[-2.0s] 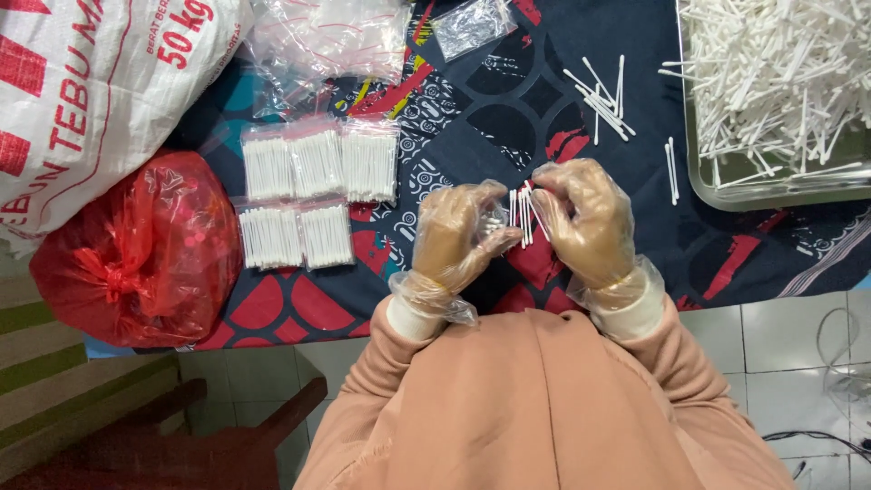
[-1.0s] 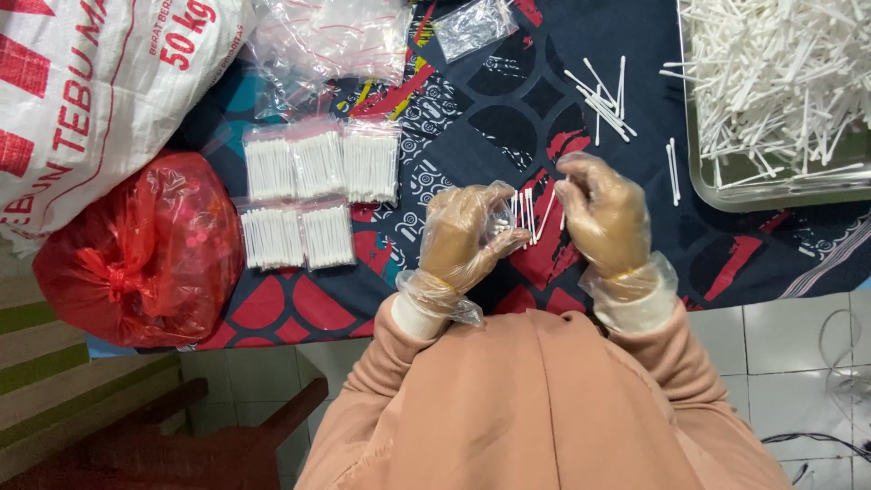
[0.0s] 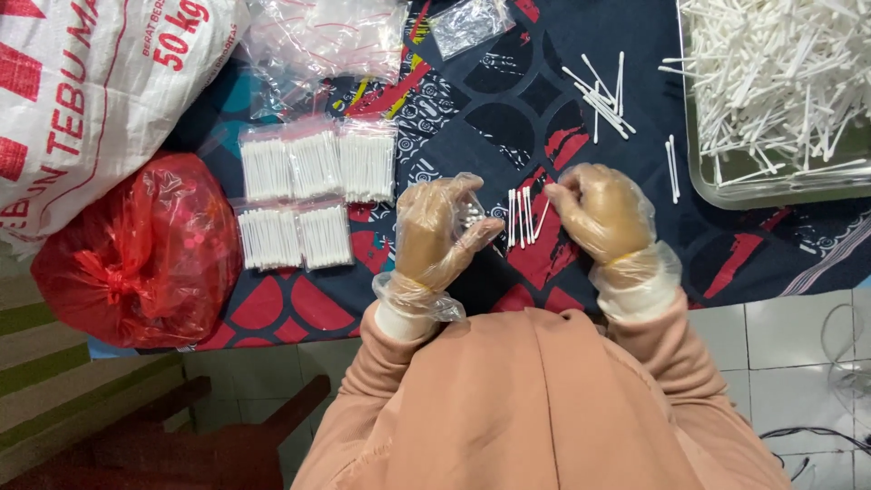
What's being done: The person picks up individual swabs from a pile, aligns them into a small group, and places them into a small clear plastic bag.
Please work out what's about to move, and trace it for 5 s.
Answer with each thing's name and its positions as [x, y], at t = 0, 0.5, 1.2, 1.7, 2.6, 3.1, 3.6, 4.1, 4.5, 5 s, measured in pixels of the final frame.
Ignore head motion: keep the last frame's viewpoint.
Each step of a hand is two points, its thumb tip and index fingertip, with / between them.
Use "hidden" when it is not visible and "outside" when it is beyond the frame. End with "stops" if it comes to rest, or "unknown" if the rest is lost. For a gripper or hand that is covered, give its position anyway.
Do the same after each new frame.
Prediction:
small clear zip bag of swabs: [470, 216] [483, 217] [499, 222] [488, 231] [517, 196] [509, 193] [509, 194] [519, 217] [511, 221] [509, 227]
white cotton swab: [542, 219] [556, 196] [504, 220] hidden hidden hidden hidden hidden hidden hidden
left hand: [508, 225]/[483, 182] [517, 229]/[496, 186] [531, 237]/[517, 194] [525, 257]/[521, 206] [507, 207]/[513, 210] [507, 214]/[504, 222] [510, 212]/[497, 217] [512, 228]/[505, 221] [530, 245]/[516, 215] [519, 250]/[528, 227]
right hand: [553, 193]/[567, 198] [554, 180]/[558, 171] [501, 223]/[507, 216] [500, 251]/[489, 208] [500, 205]/[502, 194] [506, 224]/[512, 225] [517, 206]/[521, 213] [517, 224]/[535, 221] [525, 217]/[542, 215] [530, 212]/[549, 212]

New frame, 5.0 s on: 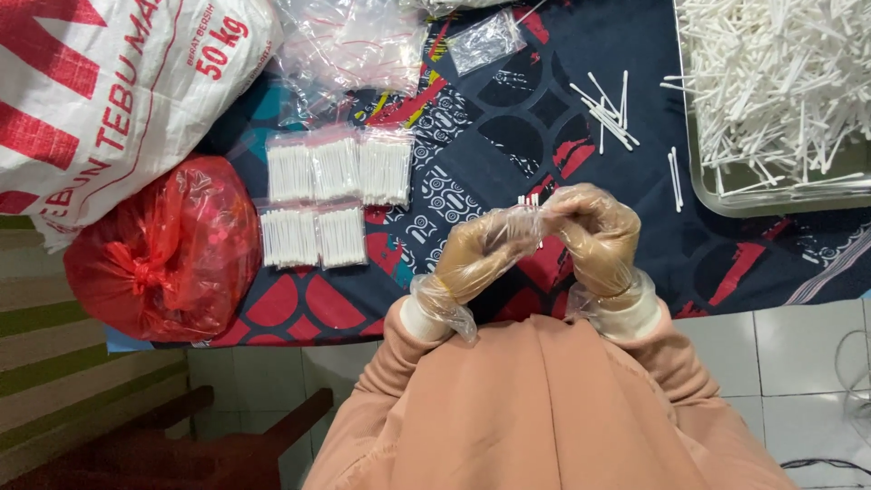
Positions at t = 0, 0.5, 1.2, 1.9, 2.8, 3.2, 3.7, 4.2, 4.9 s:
small clear zip bag of swabs: [517, 226] [514, 224] [470, 220] [491, 235] [471, 222] [472, 224] [495, 234] [496, 243] [456, 214]
white cotton swab: hidden hidden hidden [531, 224] [531, 224] [531, 214] [550, 208] [503, 222] hidden
left hand: [527, 248]/[535, 226] [535, 235]/[518, 236] [465, 228]/[469, 231] [498, 239]/[514, 232] [464, 225]/[481, 227] [467, 219]/[485, 227] [498, 239]/[513, 231] [498, 240]/[515, 228] [436, 206]/[459, 223]
right hand: [537, 213]/[556, 214] [539, 208]/[554, 211] [523, 215]/[535, 213] [556, 226]/[584, 223] [524, 204]/[535, 196] [536, 209]/[542, 209] [558, 199]/[579, 200] [499, 226]/[506, 223] [520, 224]/[528, 218]

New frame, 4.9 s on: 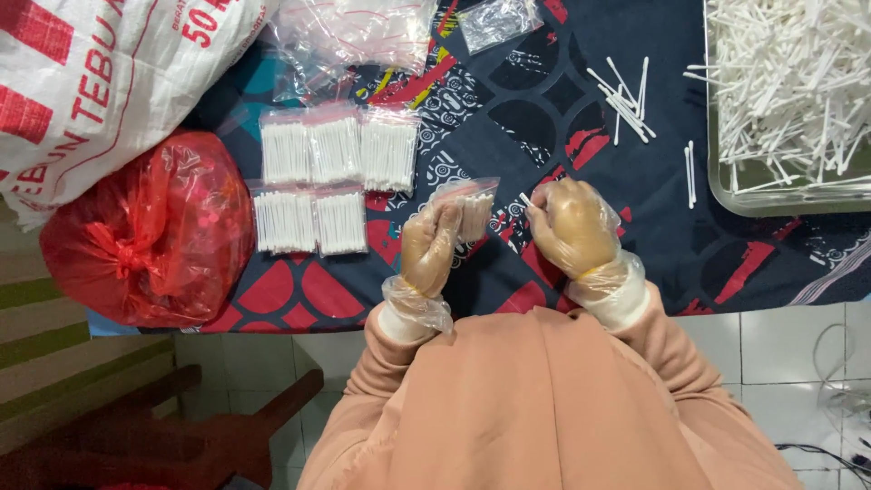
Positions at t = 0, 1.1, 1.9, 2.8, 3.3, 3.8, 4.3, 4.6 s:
small clear zip bag of swabs: [470, 208] [514, 238] [472, 210] [520, 232] [500, 224] [485, 212] [508, 224] [521, 231]
white cotton swab: [527, 203] hidden [530, 201] [538, 219] hidden hidden hidden hidden
white cotton swab: [524, 200] [524, 200] [524, 200] [524, 200] [524, 200] [525, 207] [617, 198] [560, 216]
left hand: [448, 200]/[471, 218] [520, 241]/[535, 231] [454, 202]/[476, 214] [520, 235]/[541, 230] [472, 205]/[500, 191] [504, 228]/[485, 184] [515, 242]/[517, 226] [512, 257]/[530, 233]
right hand: [530, 218]/[538, 212] [521, 224]/[533, 221] [527, 208]/[535, 199] [554, 209]/[569, 213] [551, 180]/[547, 176] [525, 215]/[530, 213] [623, 188]/[663, 177] [558, 210]/[582, 211]

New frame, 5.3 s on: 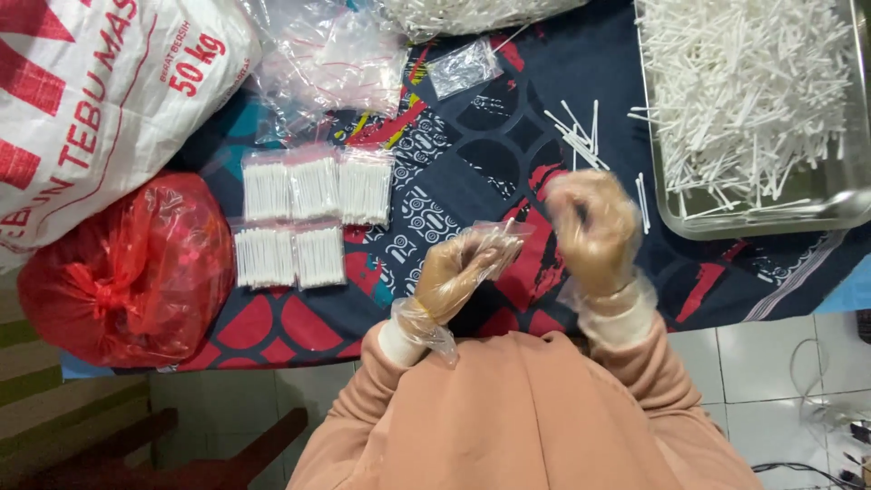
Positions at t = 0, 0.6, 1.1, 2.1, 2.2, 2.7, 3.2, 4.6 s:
small clear zip bag of swabs: [501, 246] [508, 221] [511, 219] [517, 222] [519, 223] [532, 236] [532, 237] [509, 234]
white cotton swab: hidden hidden [572, 141] [593, 135] [606, 129] [550, 215] [559, 219] hidden
white cotton swab: [574, 152] [574, 152] [574, 152] [574, 152] [574, 152] [574, 152] [574, 152] [558, 207]
left hand: [503, 251]/[505, 258] [518, 226]/[518, 231] [517, 224]/[517, 222] [522, 226]/[524, 223] [525, 225]/[527, 224] [532, 244]/[537, 236] [518, 247]/[539, 232] [508, 243]/[508, 231]
right hand: [552, 189]/[552, 200] [556, 159]/[562, 155] [567, 153]/[562, 137] [594, 146]/[597, 119] [605, 135]/[608, 119] [562, 203]/[583, 198] [572, 204]/[592, 202] [556, 222]/[577, 218]

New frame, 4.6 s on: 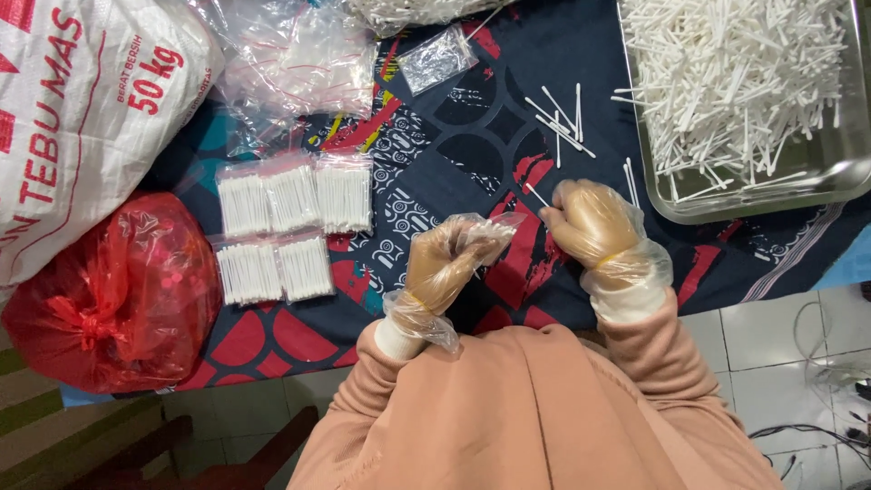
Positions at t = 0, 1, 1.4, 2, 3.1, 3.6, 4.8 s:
white cotton swab: [543, 200] [515, 231] hidden hidden hidden hidden hidden
white cotton swab: [558, 139] [558, 139] [558, 139] [557, 128] [536, 204] [518, 221] hidden
white cotton swab: [566, 137] [566, 137] [566, 137] [566, 137] [566, 137] [566, 137] [548, 161]
left hand: [489, 247]/[489, 234] [495, 251]/[506, 239] [491, 240]/[500, 231] [488, 221]/[500, 227] [491, 230]/[504, 219] [501, 248]/[517, 239] [478, 230]/[493, 218]
right hand: [543, 216]/[564, 210] [509, 222]/[529, 216] [488, 230]/[488, 226] [555, 145]/[564, 133] [568, 190]/[568, 194] [523, 218]/[520, 215] [554, 166]/[555, 162]

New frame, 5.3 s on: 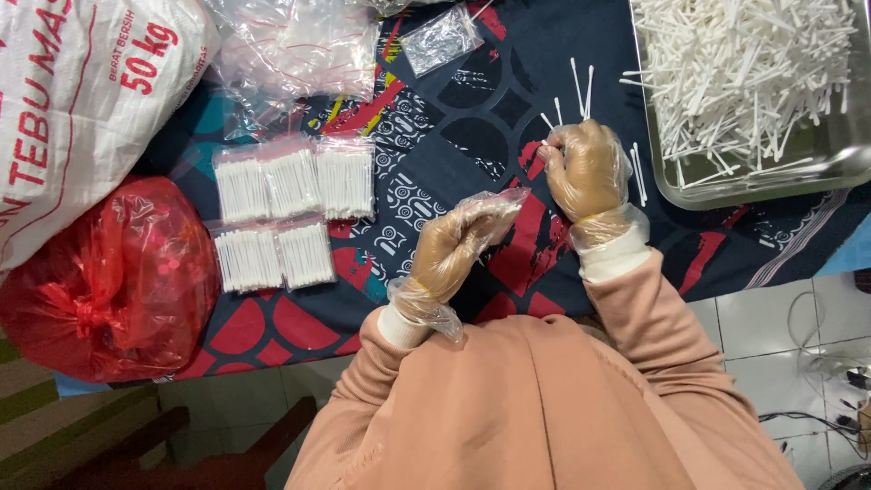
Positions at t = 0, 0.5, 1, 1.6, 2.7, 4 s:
white cotton swab: [551, 150] [582, 158] [523, 210] hidden hidden hidden
left hand: [494, 226]/[512, 208] [498, 236]/[515, 213] [500, 237]/[515, 228] [498, 230]/[510, 219] [500, 228]/[504, 243] [490, 220]/[494, 211]
right hand: [545, 152]/[555, 151] [603, 122]/[624, 100] [516, 203]/[534, 201] [494, 216]/[490, 200] [515, 222]/[506, 208] [513, 217]/[516, 215]

